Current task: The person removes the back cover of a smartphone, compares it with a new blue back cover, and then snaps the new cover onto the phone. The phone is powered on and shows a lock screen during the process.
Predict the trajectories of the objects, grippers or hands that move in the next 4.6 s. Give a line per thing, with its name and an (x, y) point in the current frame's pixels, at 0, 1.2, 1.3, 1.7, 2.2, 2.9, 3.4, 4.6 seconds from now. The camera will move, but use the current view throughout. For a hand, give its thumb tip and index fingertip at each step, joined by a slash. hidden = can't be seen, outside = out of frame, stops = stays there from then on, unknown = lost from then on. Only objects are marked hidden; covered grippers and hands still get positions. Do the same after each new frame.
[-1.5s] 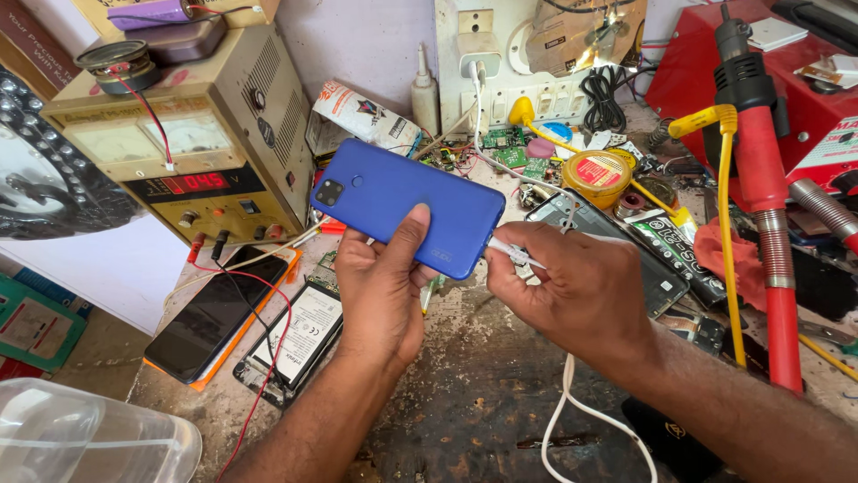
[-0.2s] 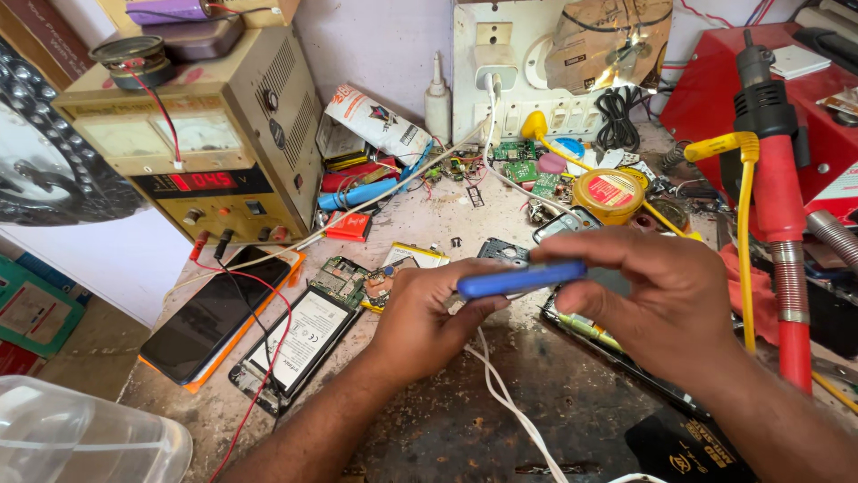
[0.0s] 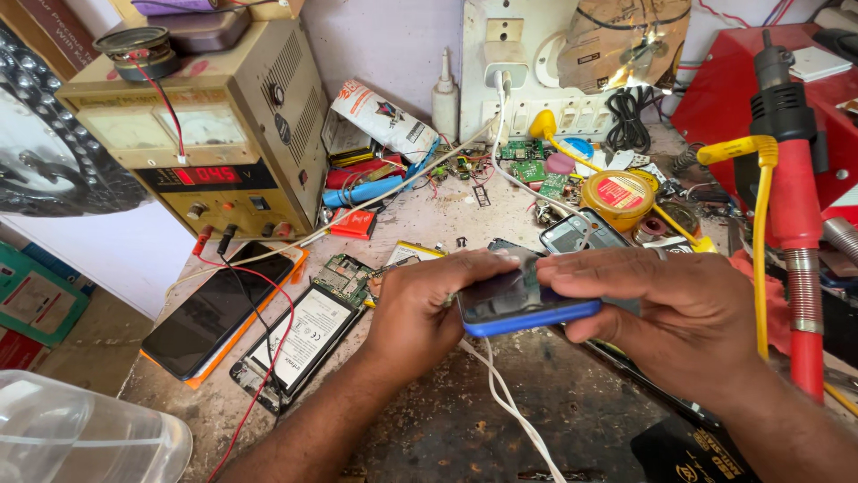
blue smartphone: (523, 301) (555, 265) (549, 261) (556, 251) (556, 247) (533, 270) (545, 282) (541, 272)
left hand: (472, 292)/(507, 258) (519, 296)/(512, 255) (509, 288)/(509, 253) (507, 306)/(497, 246) (499, 305)/(499, 242) (511, 300)/(519, 257) (533, 324)/(536, 266) (520, 309)/(529, 268)
right hand: (574, 327)/(566, 276) (637, 256)/(598, 248) (609, 264)/(586, 242) (619, 257)/(616, 229) (639, 233)/(628, 213) (564, 306)/(550, 260) (596, 296)/(579, 263) (569, 304)/(573, 271)

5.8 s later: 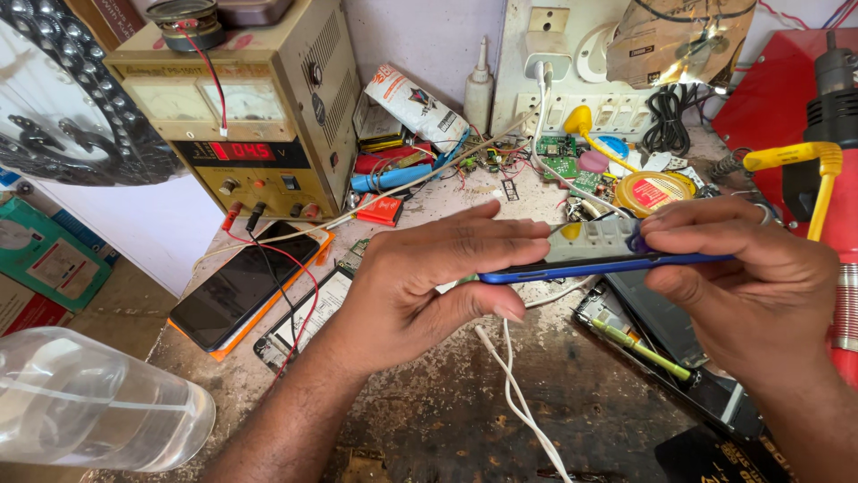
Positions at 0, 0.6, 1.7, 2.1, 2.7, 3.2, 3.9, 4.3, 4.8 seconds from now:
blue smartphone: (601, 255) (551, 231) (534, 271) (533, 283) (555, 286) (558, 291) (571, 275) (565, 267) (572, 280)
left hand: (510, 319)/(530, 255) (465, 209)/(482, 191) (517, 297)/(514, 245) (520, 302)/(516, 266) (561, 332)/(512, 180) (577, 348)/(511, 172) (570, 308)/(566, 252) (567, 308)/(568, 239) (562, 308)/(567, 251)
right hand: (650, 278)/(661, 239) (577, 310)/(587, 267) (565, 307)/(560, 260) (561, 314)/(564, 263) (582, 257)/(542, 274) (586, 263)/(534, 266) (563, 301)/(543, 287) (563, 306)/(545, 287) (576, 307)/(573, 274)

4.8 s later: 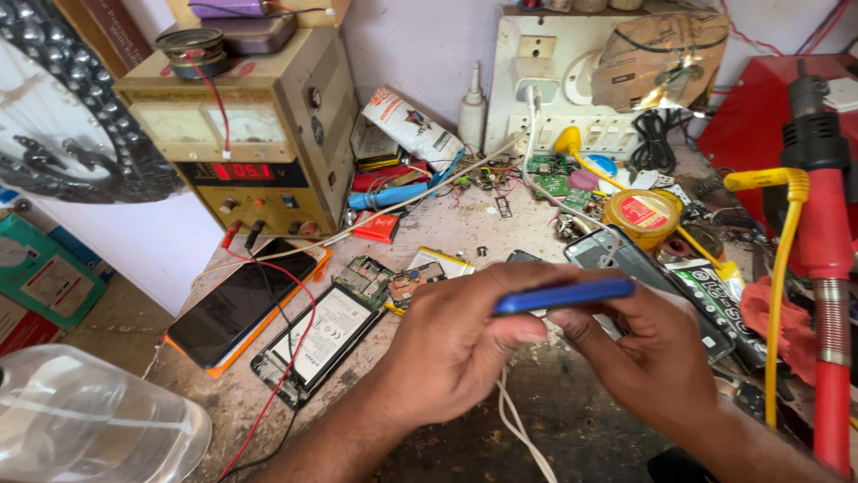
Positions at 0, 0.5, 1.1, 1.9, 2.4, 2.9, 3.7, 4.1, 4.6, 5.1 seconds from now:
blue smartphone: (563, 295) (560, 305) (577, 299) (545, 310) (536, 287) (554, 288) (562, 294) (567, 275) (547, 288) (541, 269)
left hand: (552, 323)/(557, 268) (509, 317)/(534, 276) (551, 336)/(536, 279) (546, 334)/(522, 305) (537, 326)/(530, 267) (530, 324)/(537, 276) (515, 325)/(528, 278) (489, 303)/(508, 262) (500, 317)/(534, 245) (514, 311)/(535, 223)
right hand: (569, 322)/(565, 290) (572, 356)/(585, 298) (603, 328)/(608, 285) (564, 316)/(560, 301) (584, 288)/(588, 274) (583, 295)/(592, 261) (593, 319)/(616, 275) (647, 303)/(656, 250) (583, 308)/(596, 245) (582, 294)/(584, 213)

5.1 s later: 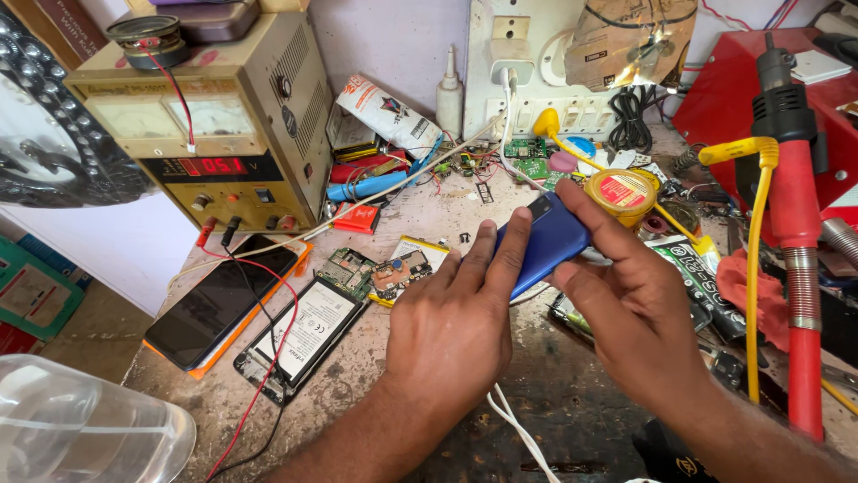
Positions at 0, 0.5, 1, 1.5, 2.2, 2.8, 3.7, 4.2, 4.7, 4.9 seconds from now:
blue smartphone: (523, 252) (505, 254) (482, 264) (481, 264) (516, 240) (377, 212) (415, 229) (410, 228) (411, 213) (424, 214)
white charging cable: (500, 400) (500, 400) (500, 400) (500, 400) (500, 400) (498, 394) (536, 379) (566, 410) (516, 390) (512, 395)
left hand: (499, 295)/(515, 206) (502, 291)/(515, 215) (492, 297)/(507, 220) (495, 297)/(507, 221) (491, 291)/(490, 204) (352, 183)/(387, 170) (383, 202)/(434, 192) (343, 203)/(415, 185) (323, 221)/(442, 164) (320, 222)/(474, 185)
right hand: (564, 275)/(563, 194) (569, 269)/(567, 189) (562, 275)/(559, 211) (559, 258)/(546, 212) (541, 260)/(545, 194) (462, 347)/(480, 322) (499, 306)/(479, 293) (491, 315)/(486, 286) (481, 328)/(475, 318) (484, 338)/(479, 335)

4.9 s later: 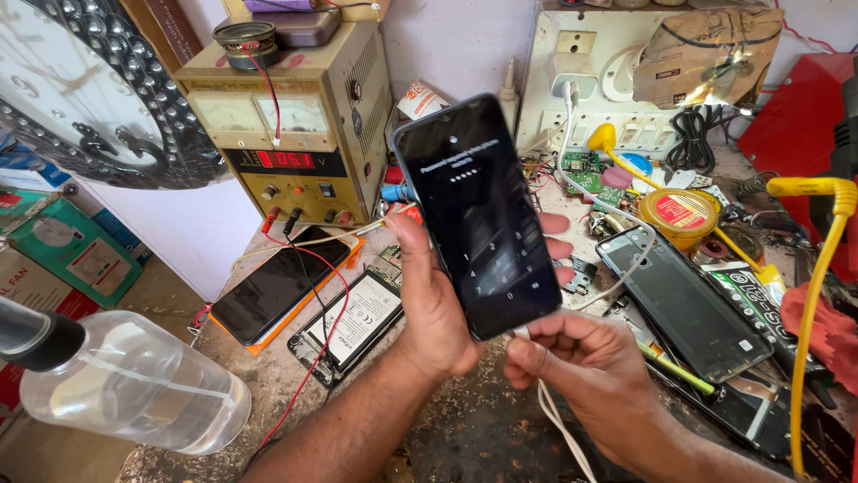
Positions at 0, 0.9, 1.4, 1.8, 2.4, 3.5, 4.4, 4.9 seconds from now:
blue smartphone: (477, 219) (509, 240) (509, 240) (512, 240) (513, 241) (522, 252) (492, 253) (484, 260)
white charging cable: (551, 407) (546, 410) (546, 409) (546, 409) (542, 410) (541, 411) (528, 422) (520, 425)
left hand: (380, 219)/(528, 195) (398, 239)/(575, 240) (419, 222)/(569, 238) (420, 220)/(571, 236) (423, 221)/(569, 234) (431, 230)/(575, 253) (384, 205)/(537, 199) (386, 202)/(526, 204)
right hand: (522, 348)/(518, 344) (533, 371)/(521, 357) (531, 369)/(522, 359) (532, 367)/(523, 359) (532, 363)/(519, 351) (564, 328)/(540, 315) (557, 358)/(522, 333) (553, 356)/(513, 336)

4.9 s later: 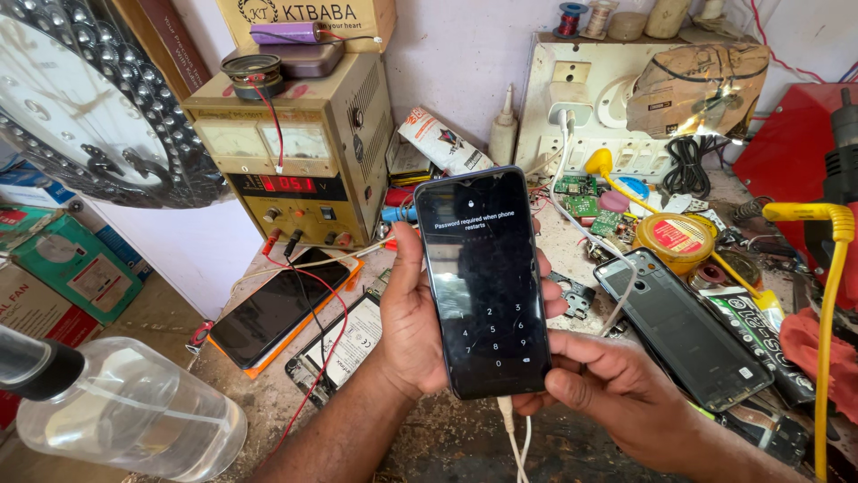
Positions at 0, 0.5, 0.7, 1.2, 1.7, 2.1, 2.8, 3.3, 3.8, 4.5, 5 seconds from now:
blue smartphone: (483, 283) (486, 284) (487, 284) (487, 285) (488, 285) (490, 287) (490, 287) (492, 286) (511, 297) (506, 294) (505, 293)
left hand: (386, 226)/(524, 229) (399, 228)/(524, 228) (401, 229)/(524, 231) (405, 227)/(525, 231) (403, 229)/(525, 231) (405, 227)/(527, 229) (408, 229)/(529, 230) (409, 229)/(528, 234) (437, 235)/(545, 247) (436, 233)/(541, 245) (432, 233)/(535, 239)
right hand: (552, 381)/(512, 360) (552, 367)/(513, 353) (551, 367)/(514, 355) (551, 367)/(515, 353) (551, 368)/(514, 355) (564, 357)/(516, 344) unknown

